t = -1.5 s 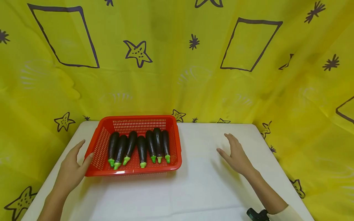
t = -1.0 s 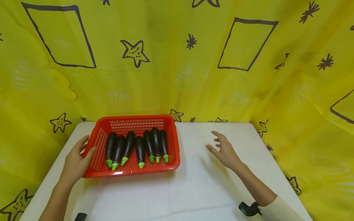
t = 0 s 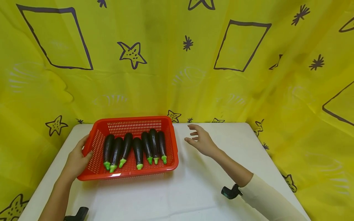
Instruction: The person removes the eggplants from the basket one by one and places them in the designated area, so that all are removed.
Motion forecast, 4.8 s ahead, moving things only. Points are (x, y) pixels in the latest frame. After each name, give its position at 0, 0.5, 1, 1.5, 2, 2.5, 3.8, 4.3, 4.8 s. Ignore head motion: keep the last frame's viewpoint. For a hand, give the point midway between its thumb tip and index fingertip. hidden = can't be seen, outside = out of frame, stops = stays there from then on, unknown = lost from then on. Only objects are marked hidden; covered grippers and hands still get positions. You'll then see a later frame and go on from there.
dark purple eggplant: (162, 146) (162, 146) (162, 146) (162, 146) (162, 146) (162, 146) hidden (160, 150) (153, 150)
dark purple eggplant: (154, 144) (154, 144) (154, 144) (154, 144) (154, 144) (154, 144) (154, 144) (152, 151) (145, 150)
dark purple eggplant: (147, 147) (147, 147) (147, 147) (147, 147) (147, 147) (147, 147) (147, 147) (143, 149) (138, 150)
dark purple eggplant: (138, 152) (138, 152) (138, 152) (138, 152) (138, 152) (138, 152) (138, 152) (133, 153) (128, 154)
right hand: (189, 133) (178, 131) (168, 128) (163, 127) (159, 129) (160, 132) unknown

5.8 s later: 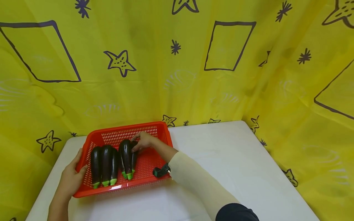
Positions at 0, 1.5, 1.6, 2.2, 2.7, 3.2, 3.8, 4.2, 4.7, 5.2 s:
dark purple eggplant: (134, 157) (133, 157) (132, 158) (130, 158) (131, 157) (132, 155) (136, 152) (137, 151) (137, 152) (141, 150)
right hand: (133, 148) (133, 148) (132, 148) (131, 147) (131, 146) (132, 146) (137, 143) (138, 141) (138, 141) (141, 138)

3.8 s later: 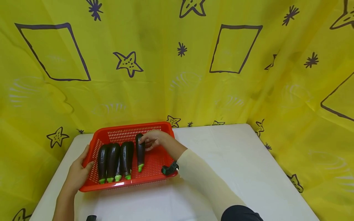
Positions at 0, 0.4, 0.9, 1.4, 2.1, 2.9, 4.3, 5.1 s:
dark purple eggplant: (141, 151) (141, 150) (142, 150) (145, 149) (150, 143) (159, 138) (186, 138) (187, 147)
right hand: (142, 142) (142, 140) (143, 140) (146, 137) (152, 130) (162, 124) (189, 126) (190, 135)

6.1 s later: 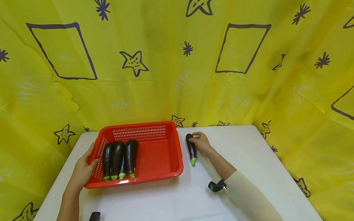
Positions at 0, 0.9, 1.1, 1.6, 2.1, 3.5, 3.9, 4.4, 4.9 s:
right hand: (194, 138) (196, 135) (197, 133) (194, 129) (187, 126) (158, 121) (152, 120) (145, 122) (140, 128)

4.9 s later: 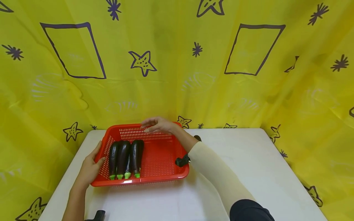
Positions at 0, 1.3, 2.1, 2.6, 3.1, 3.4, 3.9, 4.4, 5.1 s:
dark purple eggplant: (137, 157) (137, 157) (138, 157) (138, 157) (139, 156) (139, 152) (142, 146) (144, 144) (151, 142)
right hand: (146, 128) (142, 141) (142, 143) (142, 145) (143, 144) (144, 140) (147, 135) (148, 132) (155, 129)

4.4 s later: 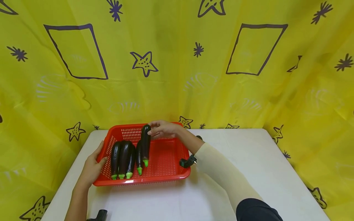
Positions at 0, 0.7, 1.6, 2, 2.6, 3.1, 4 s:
dark purple eggplant: (145, 144) (153, 142) (171, 137) (179, 136) (191, 136) (199, 137) (209, 144)
right hand: (150, 132) (157, 130) (175, 125) (182, 124) (194, 124) (203, 126) (212, 132)

